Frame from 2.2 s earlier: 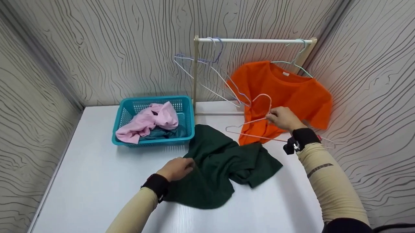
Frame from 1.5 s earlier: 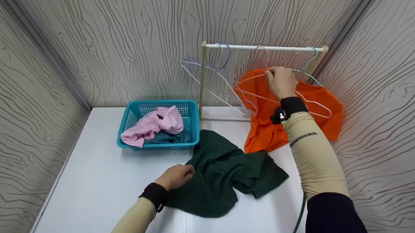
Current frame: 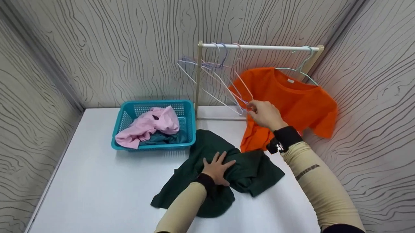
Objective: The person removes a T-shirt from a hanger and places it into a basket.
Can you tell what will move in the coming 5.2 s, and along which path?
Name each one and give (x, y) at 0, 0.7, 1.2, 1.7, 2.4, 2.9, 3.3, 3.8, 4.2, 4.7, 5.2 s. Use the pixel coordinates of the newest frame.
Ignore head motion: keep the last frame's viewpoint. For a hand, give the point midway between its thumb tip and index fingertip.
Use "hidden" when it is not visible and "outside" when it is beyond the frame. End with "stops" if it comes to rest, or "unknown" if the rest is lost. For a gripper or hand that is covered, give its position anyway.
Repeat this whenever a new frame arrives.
dark green T-shirt: (219, 173) (207, 187) (199, 167) (167, 112) (156, 121) (156, 123) (153, 122) stops
orange T-shirt: (285, 104) (285, 104) (285, 104) (285, 104) (285, 104) (285, 104) (285, 104) (285, 104) (285, 104) (282, 107) (272, 106)
left hand: (237, 178) (212, 190) (205, 152) (166, 96) (150, 115) (157, 137) (169, 139) (196, 163) (195, 172) (197, 174) (197, 176)
right hand: (252, 115) (247, 153) (245, 154) (244, 156) (247, 162) (246, 165) (256, 159) (286, 130) (315, 97) (315, 94) (306, 97)

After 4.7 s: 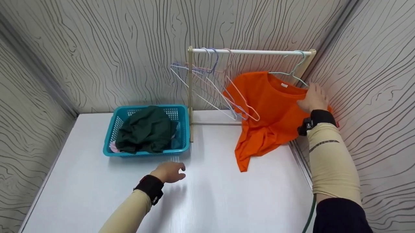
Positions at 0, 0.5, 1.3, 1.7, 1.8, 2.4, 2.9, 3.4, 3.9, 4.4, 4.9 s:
orange T-shirt: (274, 113) (264, 111) (256, 118) (258, 118) (259, 120) (254, 145) (236, 153) (218, 168) (214, 168) (214, 170) (218, 173)
mint green wire hanger: (289, 78) (284, 79) (258, 81) (264, 79) (266, 83) (270, 137) (239, 147) (227, 146) (232, 143) (237, 146) (217, 145)
left hand: (191, 180) (191, 182) (191, 184) (191, 185) (192, 186) (191, 187) (207, 165) (206, 166) (194, 165) (185, 171) (209, 176)
right hand: (308, 98) (299, 101) (276, 97) (284, 97) (286, 101) (294, 143) (263, 150) (239, 148) (242, 146) (249, 147) (229, 141)

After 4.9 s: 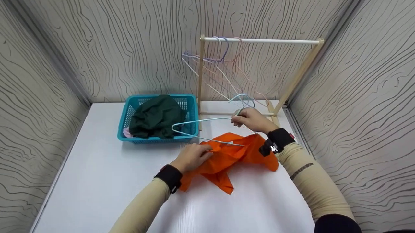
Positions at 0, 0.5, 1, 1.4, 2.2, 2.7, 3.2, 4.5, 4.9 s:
orange T-shirt: (227, 157) (230, 162) (228, 164) (228, 165) (228, 164) (228, 164) (228, 164) (220, 188) (214, 181)
mint green wire hanger: (227, 129) (213, 115) (257, 129) (287, 129) (270, 70) (261, 78) (251, 79) stops
left hand: (218, 160) (219, 169) (199, 167) (200, 168) (199, 170) (188, 168) (196, 162) (223, 181) (212, 165)
right hand: (238, 126) (224, 111) (262, 125) (287, 124) (274, 62) (265, 69) (271, 81) (252, 149) (253, 152)

